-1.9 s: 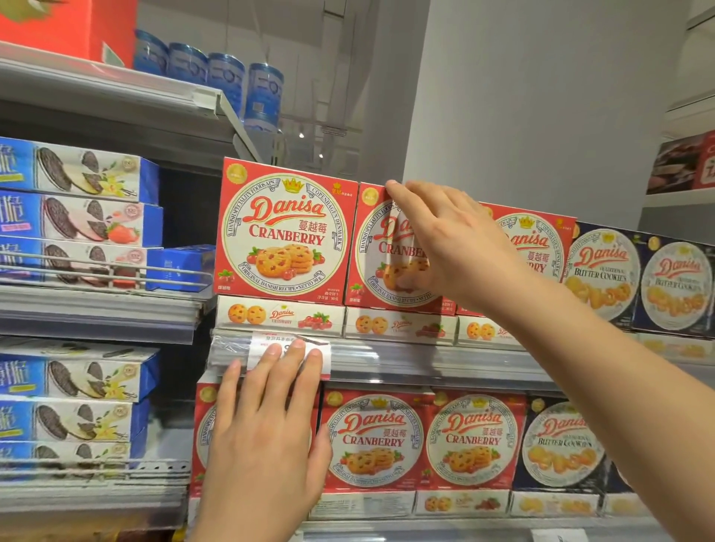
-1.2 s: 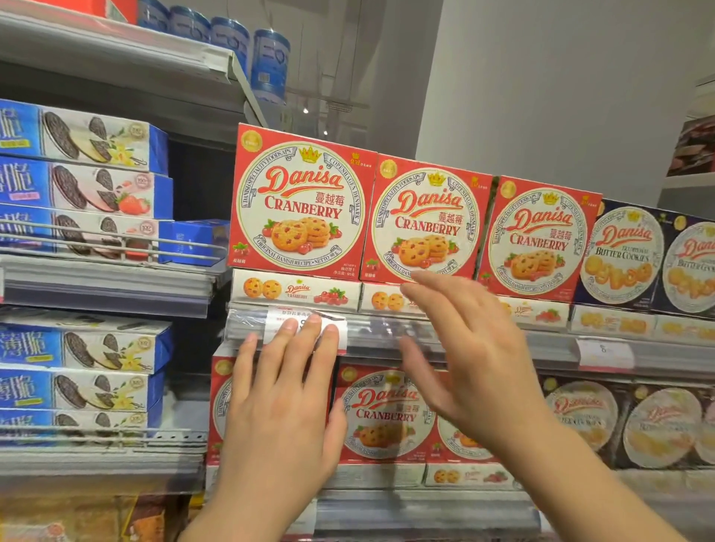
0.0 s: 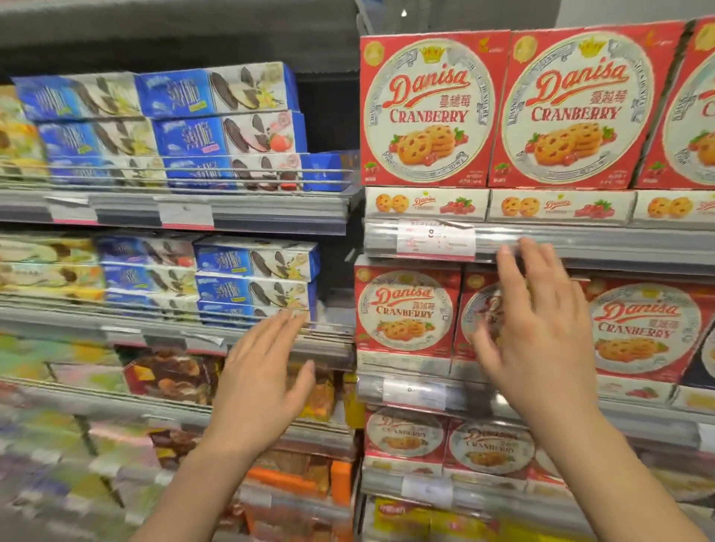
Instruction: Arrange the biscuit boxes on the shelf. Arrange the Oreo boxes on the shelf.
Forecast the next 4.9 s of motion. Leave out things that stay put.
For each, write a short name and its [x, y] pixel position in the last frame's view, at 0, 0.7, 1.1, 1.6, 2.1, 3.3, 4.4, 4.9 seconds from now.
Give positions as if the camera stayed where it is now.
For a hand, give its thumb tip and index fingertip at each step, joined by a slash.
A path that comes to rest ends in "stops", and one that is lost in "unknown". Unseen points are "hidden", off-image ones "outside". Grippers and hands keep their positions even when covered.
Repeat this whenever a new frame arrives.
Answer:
strawberry Oreo Thins box: [145, 248] [145, 248] [145, 248] [145, 248] [145, 248] [117, 277] [117, 262] [101, 253]
left hand: [310, 363]/[301, 319] [223, 388]/[224, 339] [207, 389]/[221, 345] [125, 346]/[130, 318] [110, 366]/[128, 322] [108, 395]/[131, 341] [74, 285]/[82, 252] [66, 274]/[66, 248]
right hand: [484, 319]/[514, 252] [253, 401]/[276, 359] [239, 416]/[260, 356] [239, 374]/[264, 357] [137, 312]/[155, 278] [146, 300]/[137, 261] [177, 126]/[173, 97] [234, 122]/[236, 71]

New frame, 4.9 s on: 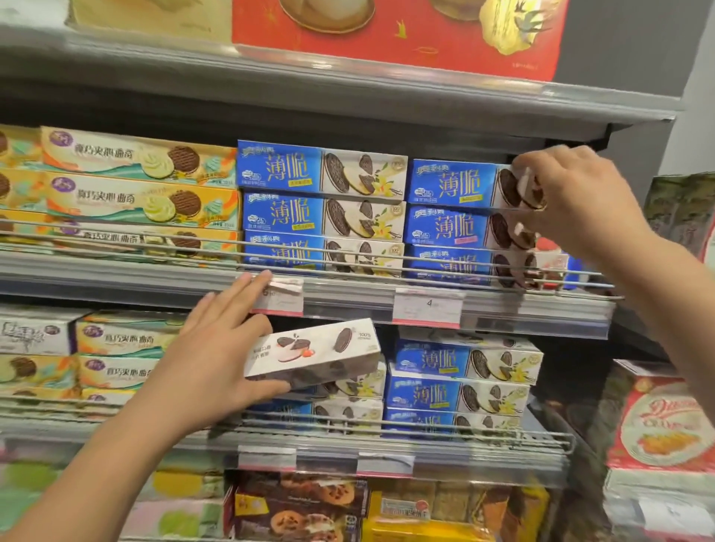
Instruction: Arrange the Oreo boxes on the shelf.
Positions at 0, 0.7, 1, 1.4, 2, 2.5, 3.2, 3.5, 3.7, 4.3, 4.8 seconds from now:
strawberry Oreo Thins box: [311, 355] [251, 392] [224, 406] [224, 413] [231, 407] [243, 406] [391, 480] [438, 497] [475, 497] [563, 204] [493, 186]
vanilla Oreo Thins box: [492, 187] [424, 339] [331, 372] [304, 355] [317, 343] [313, 344] [323, 344] stops
left hand: [290, 390]/[266, 350] [219, 428]/[212, 375] [181, 446]/[188, 391] [180, 443]/[186, 391] [191, 440]/[188, 391] [208, 447]/[200, 393] [366, 501]/[357, 430] [409, 479]/[381, 451] [444, 469]/[418, 449] [362, 378]/[345, 318] [348, 386]/[342, 317]
right hand: [509, 219]/[525, 172] [471, 364]/[471, 316] [374, 414]/[369, 351] [348, 389]/[345, 341] [346, 361]/[348, 335] [339, 369]/[340, 333] [443, 502]/[441, 460] [501, 529]/[501, 479] [498, 532]/[501, 466] [594, 237]/[621, 189] [491, 204]/[503, 167]

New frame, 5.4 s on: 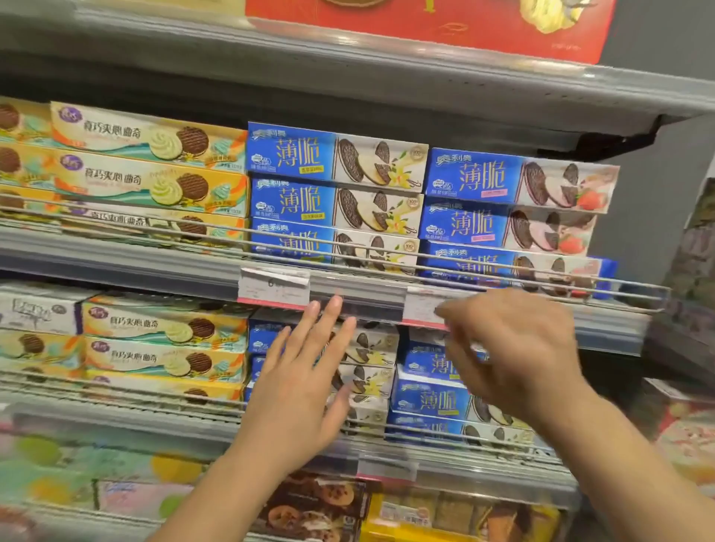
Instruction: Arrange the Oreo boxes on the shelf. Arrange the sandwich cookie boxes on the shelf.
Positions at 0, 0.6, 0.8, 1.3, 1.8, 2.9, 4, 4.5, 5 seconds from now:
vanilla Oreo Thins box: [326, 339] [317, 339] [320, 338] [323, 340] [313, 344] [328, 345] stops
left hand: [346, 385]/[346, 320] [247, 425]/[255, 398] [248, 429]/[258, 405] [262, 429]/[273, 411] [276, 421]/[285, 398] [340, 395]/[337, 341] [135, 319]/[115, 264] [128, 337]/[118, 262] [103, 338]/[107, 267]
right hand: [460, 314]/[447, 308] [338, 366]/[358, 332] [346, 370]/[360, 350] [342, 382]/[358, 344] [331, 384]/[355, 321] [450, 398]/[463, 353] [335, 369]/[350, 308] [250, 357]/[269, 300] [172, 353]/[184, 288]

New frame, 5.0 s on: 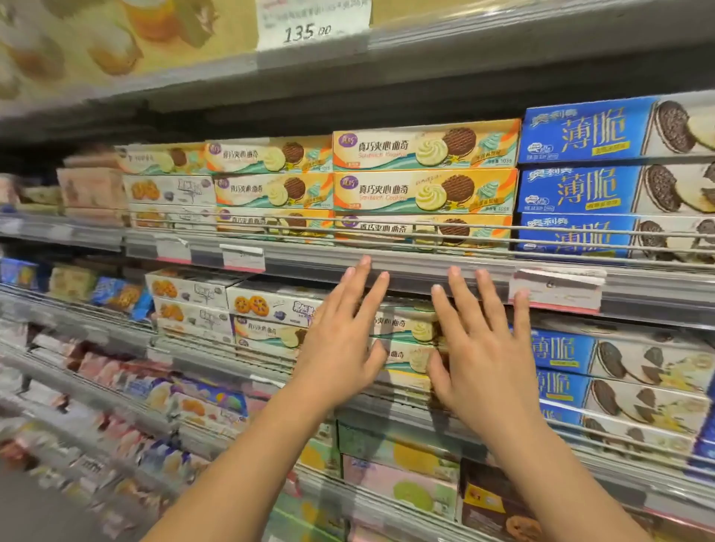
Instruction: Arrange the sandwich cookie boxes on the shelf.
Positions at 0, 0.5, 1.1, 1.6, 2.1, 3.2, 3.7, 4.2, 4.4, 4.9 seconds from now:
white blueberry cookie box: [279, 305] [279, 305] [279, 305] [281, 310] [276, 318] [215, 256] [189, 237] [183, 221] [181, 214] [146, 141]
yellow sandwich cookie box: [164, 158] [164, 158] [164, 158] [164, 158] [164, 158] [164, 158] [159, 161] [147, 160] [146, 162] [72, 197]
left hand: [383, 339]/[382, 274] [245, 300]/[241, 260] [240, 311]/[242, 264] [242, 316]/[242, 268] [238, 311]/[233, 265] [142, 200]/[159, 191] [175, 177]/[170, 142] [159, 171]/[160, 129] [155, 177]/[156, 133] [86, 223]/[85, 180]
right hand: [438, 355]/[445, 291] [399, 337]/[436, 287] [315, 337]/[324, 309] [309, 340]/[323, 305] [306, 347]/[317, 316] [238, 297]/[259, 263] [208, 273]/[230, 237] unknown

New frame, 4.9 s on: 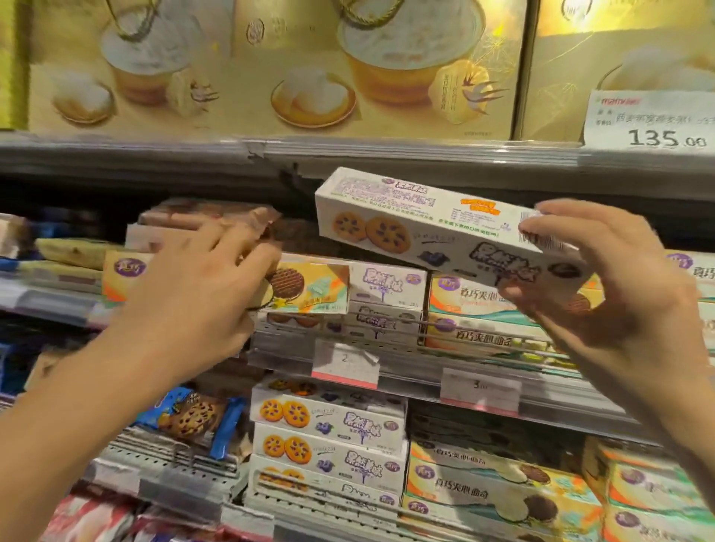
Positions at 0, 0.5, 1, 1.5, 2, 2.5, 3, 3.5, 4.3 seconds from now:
white blueberry cookie box: [452, 232] [325, 227] [340, 237] [344, 242] stops
yellow sandwich cookie box: [226, 283] [276, 371] [278, 377] [277, 384] [378, 466] [498, 519] [515, 511] [511, 467] [507, 456]
left hand: [239, 324]/[263, 261] [249, 418]/[286, 351] [252, 431]/[293, 362] [252, 435]/[293, 369] [369, 513]/[395, 428] [395, 512]/[389, 473] outside/[430, 472] [433, 511]/[422, 438] [450, 500]/[429, 436]
right hand: [510, 285]/[530, 230] [367, 247]/[362, 202] [374, 256]/[375, 221] [399, 259]/[401, 218] [461, 503]/[482, 442] outside outside/[642, 526] [601, 533]/[620, 486] [583, 530]/[599, 495]

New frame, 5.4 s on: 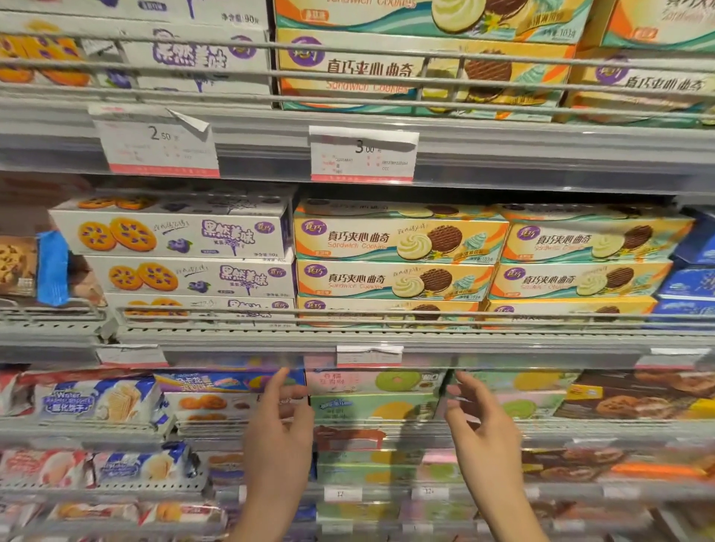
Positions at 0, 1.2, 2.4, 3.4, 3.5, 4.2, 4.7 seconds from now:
pink biscuit box with green cookie picture: [374, 380] [376, 387] [507, 487] [541, 451] [506, 448] [366, 466] [338, 460]
green biscuit box with yellow cookie picture: [514, 378] [514, 378] [514, 378] [494, 380] [472, 381] [387, 381] [373, 382]
left hand: [307, 397]/[294, 361] [324, 428]/[310, 388] [474, 475]/[455, 421] [499, 447]/[473, 402] [468, 446]/[448, 406] [375, 467]/[354, 421] [357, 476]/[348, 433]
right hand: [452, 400]/[453, 372] [438, 406]/[450, 383] [567, 415]/[572, 398] [552, 405]/[555, 374] [536, 405]/[536, 377] [447, 404]/[453, 379] [435, 402]/[444, 377]

